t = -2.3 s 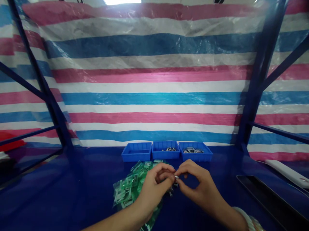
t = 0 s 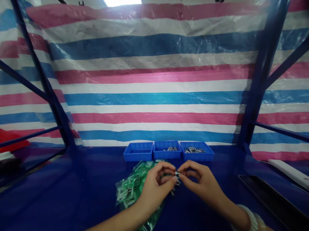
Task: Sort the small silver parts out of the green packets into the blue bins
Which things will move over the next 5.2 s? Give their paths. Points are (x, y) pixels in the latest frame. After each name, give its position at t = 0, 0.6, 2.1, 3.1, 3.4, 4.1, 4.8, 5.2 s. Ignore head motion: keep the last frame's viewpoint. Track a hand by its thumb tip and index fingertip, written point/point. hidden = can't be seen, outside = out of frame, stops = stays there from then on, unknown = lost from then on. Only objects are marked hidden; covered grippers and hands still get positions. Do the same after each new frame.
small silver screw: (177, 173) (174, 149) hidden hidden hidden hidden hidden hidden
left hand: (180, 179)/(176, 171) (174, 153)/(174, 149) (179, 209)/(175, 199) (151, 157)/(156, 150) (155, 157)/(155, 152) (151, 158)/(154, 145) (152, 157)/(154, 146) (166, 168)/(166, 163)
right hand: (179, 175)/(178, 175) (187, 162)/(183, 160) (191, 198)/(184, 195) (190, 153)/(184, 150) (193, 155)/(179, 148) (191, 158)/(181, 150) (177, 188)/(169, 186) (175, 173)/(174, 173)

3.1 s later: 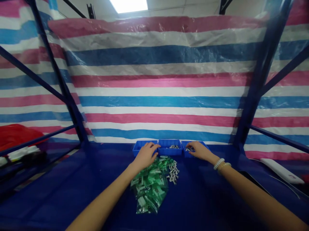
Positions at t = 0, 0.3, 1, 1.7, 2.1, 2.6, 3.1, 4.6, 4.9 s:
small silver screw: hidden hidden hidden hidden (176, 166) (175, 172) (174, 173) hidden hidden
small silver screw: hidden hidden hidden hidden hidden hidden hidden (178, 166) (174, 172)
left hand: (157, 154)/(161, 147) (160, 153)/(160, 149) (157, 154)/(159, 143) (159, 154)/(160, 144) (171, 162)/(171, 158) (175, 167)/(174, 172) (172, 175)/(176, 169) (175, 168)/(174, 167) (176, 170)/(175, 170)
right hand: (190, 151)/(185, 148) (193, 152)/(180, 146) (191, 155)/(182, 148) (179, 178)/(172, 177) (178, 167)/(176, 167) (178, 175)/(176, 173) (175, 169)/(176, 177) (179, 167)/(180, 168) (177, 174)/(176, 176)

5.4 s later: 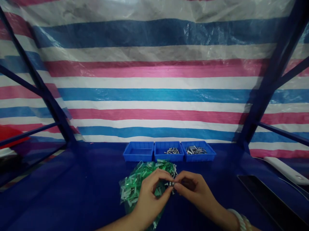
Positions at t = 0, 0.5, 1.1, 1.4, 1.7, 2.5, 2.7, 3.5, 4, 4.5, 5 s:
small silver screw: (171, 184) (172, 176) hidden hidden hidden hidden hidden hidden hidden hidden hidden
small silver screw: hidden hidden hidden (174, 178) (176, 178) (177, 174) (172, 149) hidden hidden hidden hidden
left hand: (172, 186)/(173, 183) (172, 178)/(172, 175) (169, 160)/(172, 158) (172, 174)/(174, 169) (179, 181)/(176, 177) (177, 177)/(177, 175) (171, 149)/(172, 149) (168, 165)/(171, 162) (180, 176)/(178, 176) (179, 184)/(179, 177) (178, 182)/(179, 174)
right hand: (174, 185)/(175, 187) (179, 182)/(175, 178) (177, 189)/(170, 190) (177, 179)/(175, 179) (180, 180)/(178, 180) (179, 172)/(181, 186) (182, 167)/(182, 178) (178, 190)/(176, 188) (177, 181)/(180, 179) (182, 166)/(180, 181) (179, 179)/(180, 179)

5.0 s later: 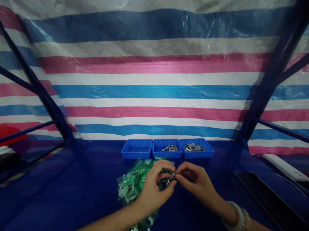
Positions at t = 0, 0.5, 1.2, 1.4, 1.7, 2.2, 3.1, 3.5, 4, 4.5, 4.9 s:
small silver screw: hidden hidden hidden (175, 177) (177, 171) (174, 173) hidden hidden hidden hidden hidden
small silver screw: hidden hidden hidden hidden hidden hidden hidden (170, 179) (176, 176) (176, 177) (171, 164)
left hand: (175, 180)/(175, 172) (177, 177)/(173, 173) (167, 159)/(169, 158) (170, 166)/(171, 165) (176, 174)/(174, 174) (174, 170)/(173, 173) (173, 152)/(172, 140) (168, 169)/(170, 165) (174, 176)/(176, 177) (178, 181)/(176, 176) (171, 164)/(172, 159)
right hand: (175, 177)/(177, 177) (179, 174)/(177, 175) (173, 194)/(170, 191) (177, 182)/(174, 179) (178, 174)/(177, 171) (177, 173)/(178, 176) (173, 186)/(165, 185) (172, 180)/(171, 181) (176, 179)/(176, 175) (177, 174)/(179, 184) (179, 165)/(177, 174)

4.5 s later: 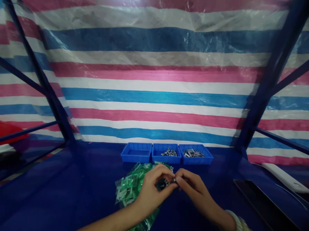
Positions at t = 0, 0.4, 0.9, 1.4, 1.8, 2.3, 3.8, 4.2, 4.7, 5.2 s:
small silver screw: (175, 180) (171, 167) hidden hidden hidden hidden hidden hidden hidden hidden
left hand: (177, 184)/(175, 179) (170, 168)/(172, 163) (169, 160)/(173, 154) (175, 181)/(173, 179) (171, 177)/(171, 176) (175, 185)/(174, 182) (172, 188)/(170, 178) (170, 181)/(170, 178) (169, 153)/(176, 146) (169, 187)/(171, 175)
right hand: (176, 177)/(178, 188) (178, 169)/(177, 178) (179, 180)/(175, 180) (173, 182)/(175, 181) (175, 181)/(173, 182) (173, 177)/(175, 191) (172, 179)/(172, 183) (172, 174)/(171, 191) (177, 178)/(172, 177) (173, 176)/(172, 174)

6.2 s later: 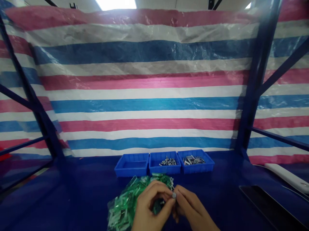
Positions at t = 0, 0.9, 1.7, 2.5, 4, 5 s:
small silver screw: hidden hidden (173, 194) (167, 162) hidden hidden
left hand: (172, 198)/(173, 198) (161, 180)/(166, 176) (171, 196)/(170, 192) (166, 163)/(167, 161) (173, 201)/(173, 194) (167, 158)/(170, 154)
right hand: (175, 190)/(173, 207) (177, 187)/(175, 189) (174, 197)/(173, 195) (178, 179)/(176, 185) (177, 197)/(174, 195) (175, 195)/(170, 192)

